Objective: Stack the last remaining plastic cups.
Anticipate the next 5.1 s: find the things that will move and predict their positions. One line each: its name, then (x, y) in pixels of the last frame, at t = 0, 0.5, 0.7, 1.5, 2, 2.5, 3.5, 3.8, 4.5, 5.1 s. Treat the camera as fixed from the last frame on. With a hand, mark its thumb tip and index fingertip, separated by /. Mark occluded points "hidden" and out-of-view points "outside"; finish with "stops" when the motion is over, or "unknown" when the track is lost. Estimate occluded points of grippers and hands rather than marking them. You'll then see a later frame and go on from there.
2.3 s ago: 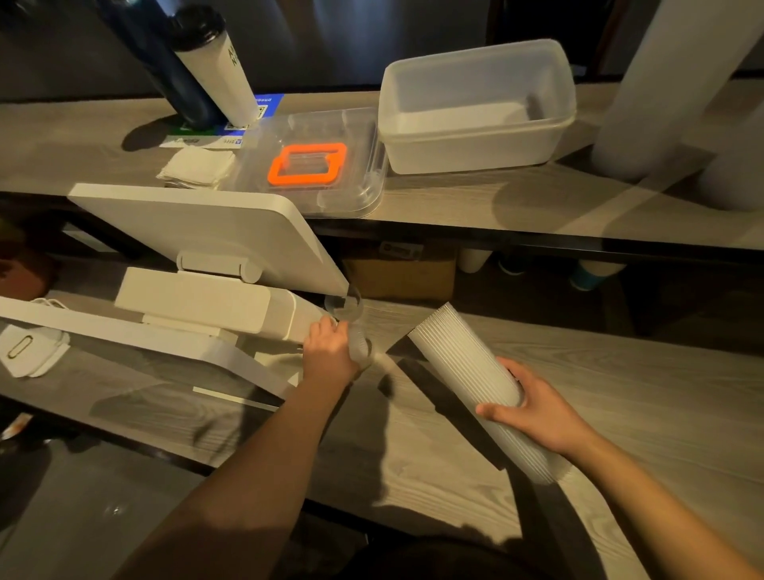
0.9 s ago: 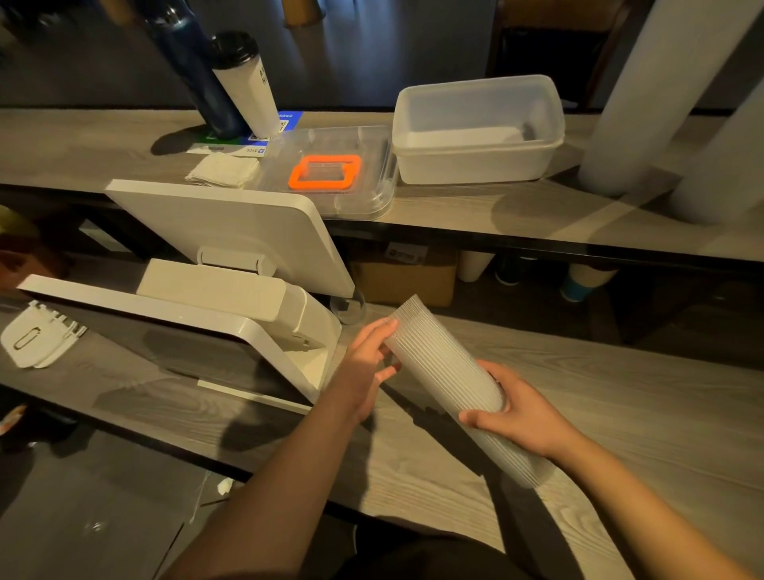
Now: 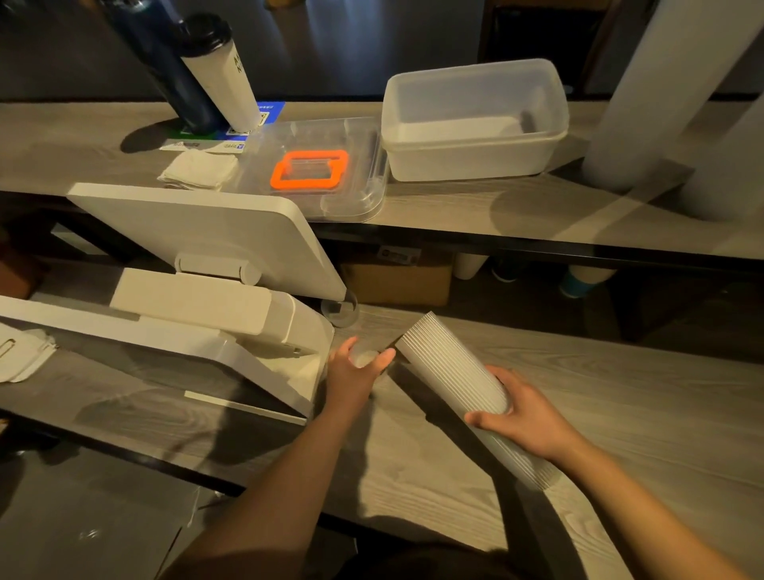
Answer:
tall stack of ribbed plastic cups: (477, 399) (481, 395) (481, 394) (458, 408) (458, 402) (462, 399) (473, 391) (476, 385) (482, 384) (490, 392)
clear plastic cup: (364, 359) (377, 366) (367, 350) (382, 335) (382, 323) hidden hidden hidden hidden hidden
clear plastic cup: (340, 310) (340, 310) (340, 310) (340, 310) (340, 310) (340, 310) (340, 310) (345, 314) (363, 331) (379, 322)
left hand: (391, 351)/(358, 335) (391, 380)/(364, 349) (378, 348)/(355, 342) (367, 327)/(374, 328) (365, 322)/(373, 322) (389, 334)/(387, 327) (366, 343)/(346, 320) (363, 346)/(352, 331) (387, 347)/(364, 342) (390, 336)/(368, 324)
right hand: (464, 416)/(478, 364) (472, 411)/(488, 362) (470, 409)/(486, 359) (456, 437)/(465, 376) (455, 432)/(464, 369) (459, 431)/(467, 366) (467, 414)/(481, 360) (473, 411)/(484, 357) (475, 409)/(490, 356) (483, 414)/(500, 362)

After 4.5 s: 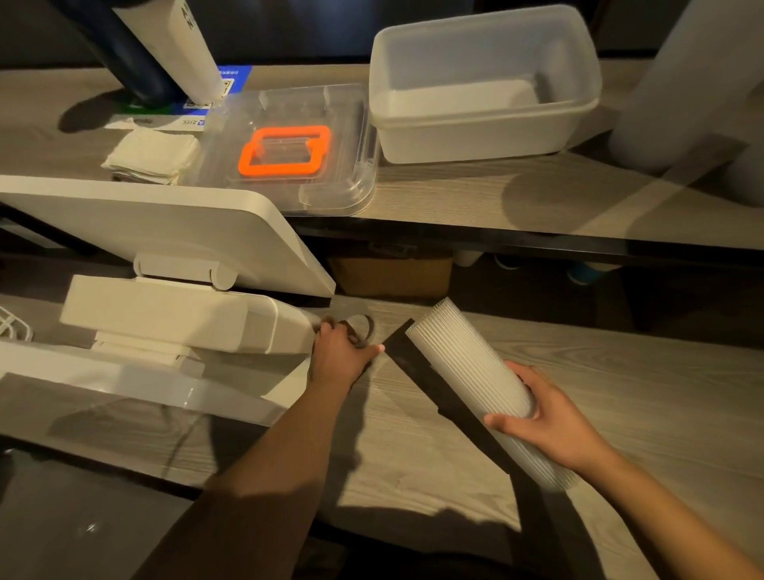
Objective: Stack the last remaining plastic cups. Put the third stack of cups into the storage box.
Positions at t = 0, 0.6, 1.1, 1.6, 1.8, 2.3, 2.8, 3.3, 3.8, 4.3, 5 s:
tall stack of ribbed plastic cups: (489, 392) (499, 401) (486, 420) (466, 446) (472, 466) (472, 480) (456, 376) outside outside outside outside
clear plastic cup: (356, 330) (373, 321) (385, 320) hidden hidden hidden hidden hidden hidden hidden hidden
left hand: (383, 346)/(357, 342) (386, 336)/(361, 323) (376, 321)/(372, 313) (363, 352)/(366, 337) (367, 365)/(373, 344) (373, 370)/(372, 339) (455, 388)/(418, 327) outside outside outside outside
right hand: (483, 421)/(498, 360) (492, 426)/(508, 366) (478, 442)/(489, 376) (465, 478)/(470, 398) (462, 484)/(468, 404) (463, 501)/(467, 400) (448, 408)/(461, 300) (457, 9)/outside outside outside outside

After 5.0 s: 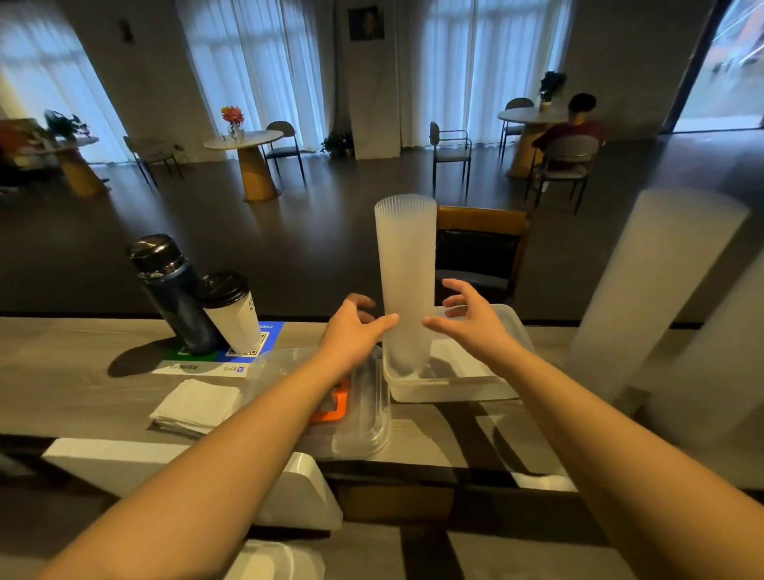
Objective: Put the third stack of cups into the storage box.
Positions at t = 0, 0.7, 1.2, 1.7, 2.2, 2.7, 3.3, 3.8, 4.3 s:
tall stack of ribbed plastic cups: (651, 293) (651, 293) (651, 293) (628, 288) (611, 227) (500, 252) (466, 264) (474, 269) (474, 269)
left hand: (396, 311)/(375, 300) (573, 368)/(549, 334) (623, 340)/(584, 302) (606, 317)/(578, 290) (577, 277)/(552, 238) (474, 284)/(466, 264) (463, 313)/(438, 280) (496, 298)/(477, 283) (692, 330)/(652, 304)
right hand: (422, 316)/(443, 278) (584, 372)/(614, 329) (633, 358)/(674, 329) (624, 333)/(652, 303) (597, 286)/(628, 246) (499, 286)/(510, 257) (471, 300)/(477, 272) (491, 310)/(524, 263) (662, 385)/(693, 332)

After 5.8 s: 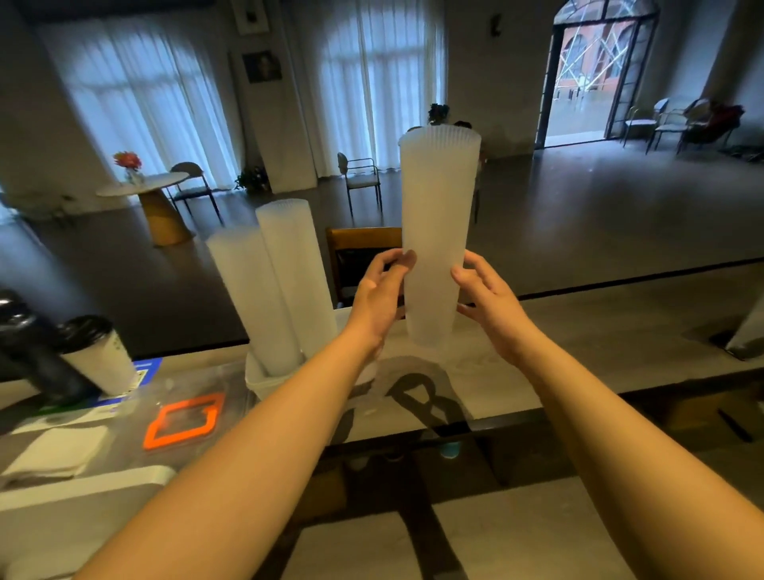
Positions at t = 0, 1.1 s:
tall stack of ribbed plastic cups: (434, 237) (341, 284)
left hand: (410, 253)/(410, 253) (324, 312)/(321, 311)
right hand: (449, 266)/(444, 251) (354, 312)/(353, 301)

